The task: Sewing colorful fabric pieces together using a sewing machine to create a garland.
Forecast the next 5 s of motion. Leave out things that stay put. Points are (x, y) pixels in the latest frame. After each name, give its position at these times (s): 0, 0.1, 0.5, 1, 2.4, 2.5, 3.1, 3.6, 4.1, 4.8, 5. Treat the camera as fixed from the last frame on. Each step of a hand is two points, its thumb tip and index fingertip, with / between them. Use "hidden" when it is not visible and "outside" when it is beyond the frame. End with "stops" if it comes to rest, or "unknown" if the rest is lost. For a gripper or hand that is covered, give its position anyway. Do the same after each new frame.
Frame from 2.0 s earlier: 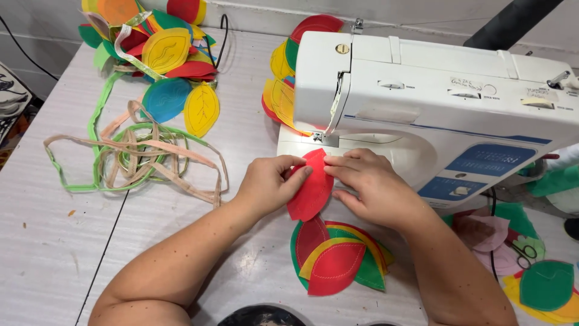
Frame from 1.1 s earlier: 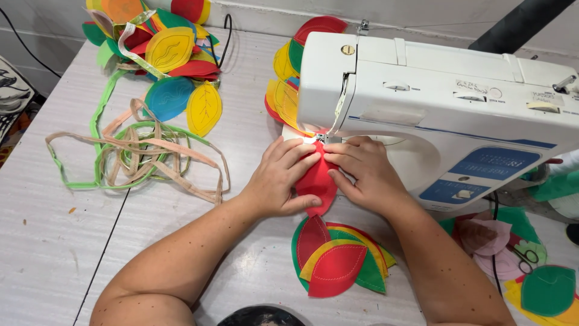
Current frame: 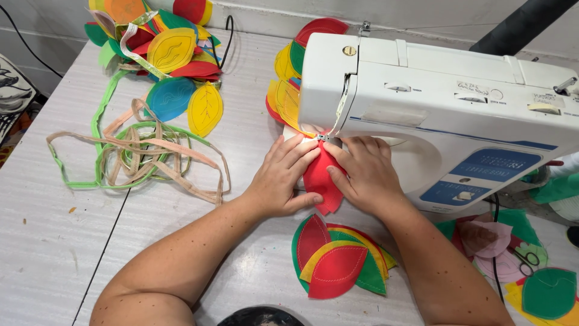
red fabric leaf: (323, 178) (323, 178) (323, 178) (322, 177) (318, 175) (318, 174) (312, 169) (306, 165) (302, 163) stops
left hand: (326, 203)/(320, 151) (326, 202)/(320, 150) (326, 202)/(320, 150) (326, 201)/(320, 149) (325, 194)/(314, 148) (324, 193)/(314, 147) (323, 189)/(316, 158) (315, 190)/(309, 155) (310, 194)/(309, 150) stops
right hand: (329, 168)/(326, 145) (329, 168)/(327, 144) (329, 168)/(327, 145) (329, 169)/(328, 145) (329, 169)/(328, 147) (328, 170)/(327, 147) (322, 179)/(320, 158) (324, 179)/(318, 164) (322, 182)/(313, 163) stops

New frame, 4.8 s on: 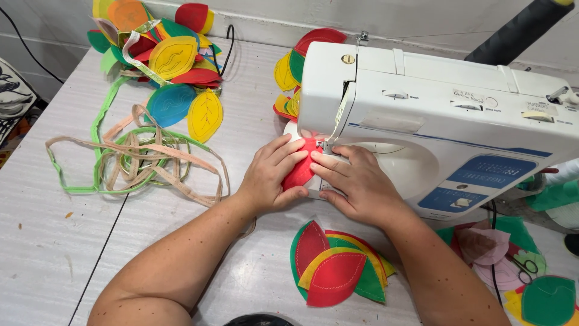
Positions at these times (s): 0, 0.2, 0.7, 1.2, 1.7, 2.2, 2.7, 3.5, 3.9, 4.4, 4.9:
red fabric leaf: (300, 167) (301, 166) (300, 165) (299, 165) (300, 159) (300, 158) (300, 157) stops
left hand: (311, 196)/(307, 153) (311, 198)/(307, 153) (313, 198)/(307, 152) (313, 201)/(307, 151) (295, 222)/(302, 164) (298, 220)/(300, 170) (300, 218)/(299, 170) (302, 217)/(300, 170) (304, 215)/(300, 168) (304, 215)/(302, 166) (309, 213)/(304, 165)
right hand: (320, 192)/(310, 167) (321, 192)/(311, 166) (320, 194)/(311, 164) (318, 196)/(311, 164) (325, 190)/(330, 163) (320, 189)/(328, 169) (320, 190)/(328, 169) (318, 194)/(315, 168) (318, 196)/(314, 166) stops

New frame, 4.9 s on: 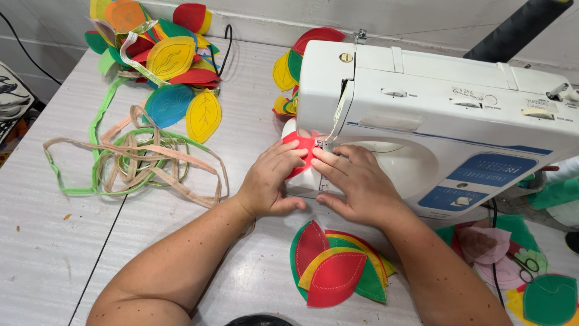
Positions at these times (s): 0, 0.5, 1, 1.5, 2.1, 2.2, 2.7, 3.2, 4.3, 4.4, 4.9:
left hand: (307, 214)/(302, 165) (308, 213)/(303, 165) (308, 213)/(304, 165) (310, 212)/(305, 163) (311, 209)/(306, 161) (311, 209)/(307, 160) (314, 206)/(307, 160) (314, 204)/(306, 160) (316, 203)/(311, 151) stops
right hand: (318, 197)/(313, 164) (318, 199)/(309, 168) (318, 199)/(310, 168) (318, 199)/(309, 167) (318, 199)/(310, 168) (317, 200)/(311, 168) (317, 202)/(312, 167) (318, 183)/(314, 169) (317, 186)/(312, 171) (318, 186)/(312, 170) (340, 198)/(334, 173)

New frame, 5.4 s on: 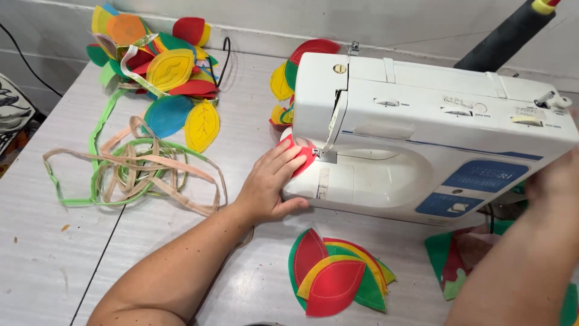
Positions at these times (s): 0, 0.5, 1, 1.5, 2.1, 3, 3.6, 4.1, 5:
red fabric leaf: (299, 156) (299, 156) (299, 155) (299, 155) (300, 154) (328, 171) (327, 166) stops
sewn garland of colorful leaves: (282, 115) (282, 115) (282, 115) (282, 115) (282, 115) (267, 140) (263, 156) (259, 159) (259, 159)
left hand: (312, 207)/(306, 157) (312, 208)/(306, 159) (311, 207)/(306, 158) (308, 205)/(305, 158) (314, 208)/(307, 159) (327, 258)/(335, 199) (329, 253)/(333, 191) (329, 251)/(333, 194) (329, 248)/(332, 192)
right hand: (551, 122)/(555, 104) (550, 142)/(562, 116) (533, 138)/(543, 109) unknown

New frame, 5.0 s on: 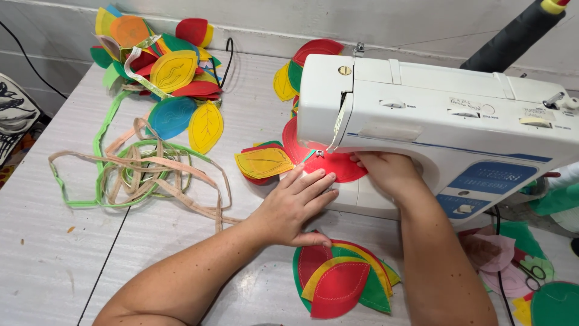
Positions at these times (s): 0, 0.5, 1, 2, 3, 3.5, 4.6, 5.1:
left hand: (333, 250)/(336, 193) (333, 247)/(335, 191) (333, 243)/(332, 190) (332, 237)/(330, 185) stops
right hand: (360, 149)/(355, 151) (354, 152)/(354, 147) (349, 151)/(349, 147) (348, 154)/(344, 146) outside/(565, 124) (561, 130)/(556, 112) (360, 175)/(358, 177) (335, 145)/(334, 145)

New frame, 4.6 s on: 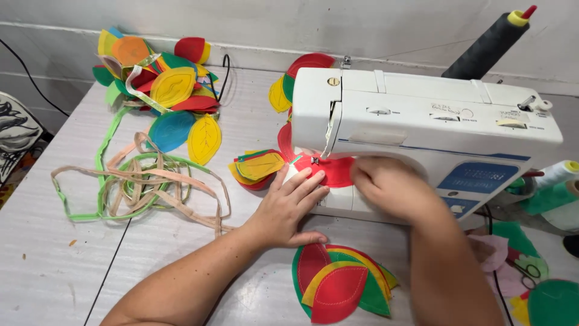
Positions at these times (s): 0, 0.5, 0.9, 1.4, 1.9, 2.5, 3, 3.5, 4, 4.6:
red fabric leaf: (328, 171) (325, 169) (312, 180) (299, 164) stops
sewn garland of colorful leaves: (258, 168) (258, 168) (264, 144) (278, 124) stops
left hand: (328, 243)/(327, 187) (328, 242)/(325, 185) (318, 231)/(312, 173) (315, 216)/(305, 167) (317, 215)/(303, 166) (318, 215)/(305, 166) (319, 215)/(305, 165) (319, 216)/(306, 165) (320, 221)/(309, 169) (320, 221)/(310, 169)
right hand: (353, 177)/(351, 180) (328, 150)/(328, 150) (334, 147)/(331, 147) (339, 148)/(334, 146) (343, 152)/(337, 150) (347, 156)/(340, 153) (347, 155)/(341, 156) (347, 155)/(341, 158) (346, 154)/(341, 152) (344, 152)/(340, 159)

